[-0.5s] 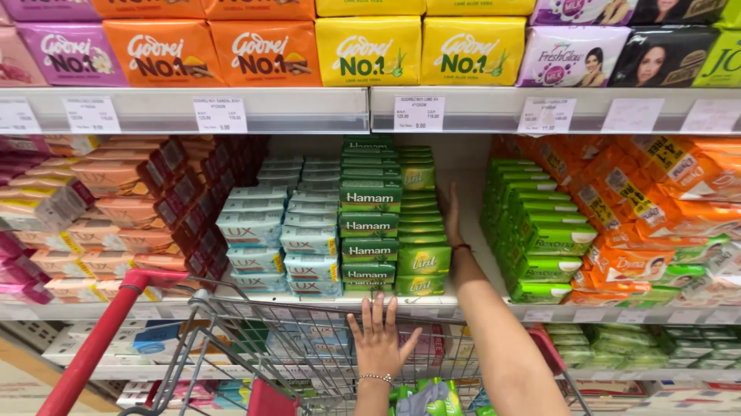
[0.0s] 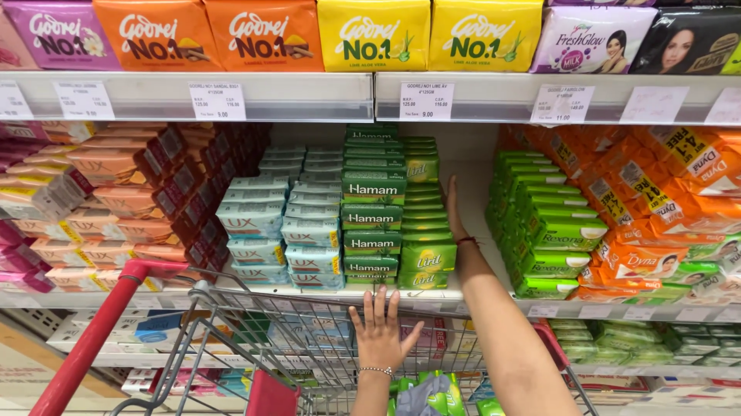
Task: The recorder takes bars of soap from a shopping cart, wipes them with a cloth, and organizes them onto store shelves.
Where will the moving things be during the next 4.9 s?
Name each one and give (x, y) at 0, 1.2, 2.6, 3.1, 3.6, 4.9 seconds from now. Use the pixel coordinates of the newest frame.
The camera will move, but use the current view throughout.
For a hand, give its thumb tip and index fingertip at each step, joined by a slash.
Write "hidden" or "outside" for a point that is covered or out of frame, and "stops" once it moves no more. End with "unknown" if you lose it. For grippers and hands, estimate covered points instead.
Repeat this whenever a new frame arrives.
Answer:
grey cloth: (419, 399) (419, 399) (419, 399) outside (448, 350) (479, 386)
left hand: (421, 325)/(392, 292) (422, 325)/(394, 292) (410, 376)/(392, 325) outside/(391, 410) (450, 394)/(432, 353) outside/(441, 369)
right hand: (457, 176)/(427, 178) (418, 268)/(440, 198) (461, 348)/(466, 322) outside (456, 396)/(444, 368) (489, 399)/(488, 378)

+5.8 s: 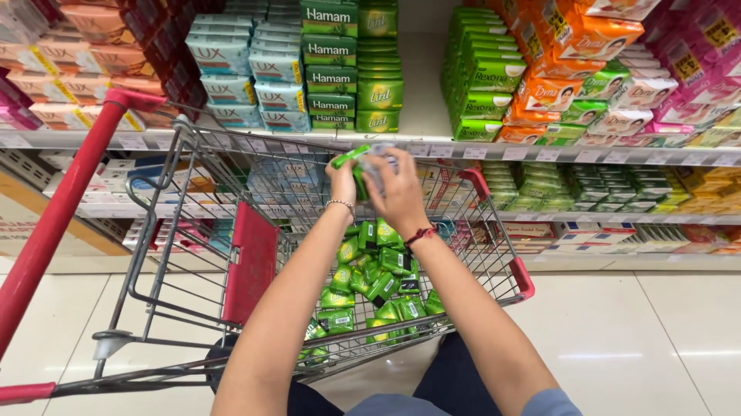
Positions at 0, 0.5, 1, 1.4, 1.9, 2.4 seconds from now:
grey cloth: (380, 166) (393, 161) (388, 163) (378, 174) (407, 186) (414, 163)
stack of green Liril soap bars: (354, 169) (367, 146) (365, 153) (361, 180) (378, 176) (371, 158)
left hand: (351, 158)/(342, 155) (381, 169)/(360, 140) (379, 177)/(370, 143) (369, 193)/(368, 155) (361, 194)/(387, 163) (384, 198)/(343, 125)
right hand: (373, 169)/(378, 150) (408, 146)/(406, 135) (390, 154)/(391, 134) (370, 168)/(376, 148) (409, 153)/(390, 161) (403, 162)/(401, 148)

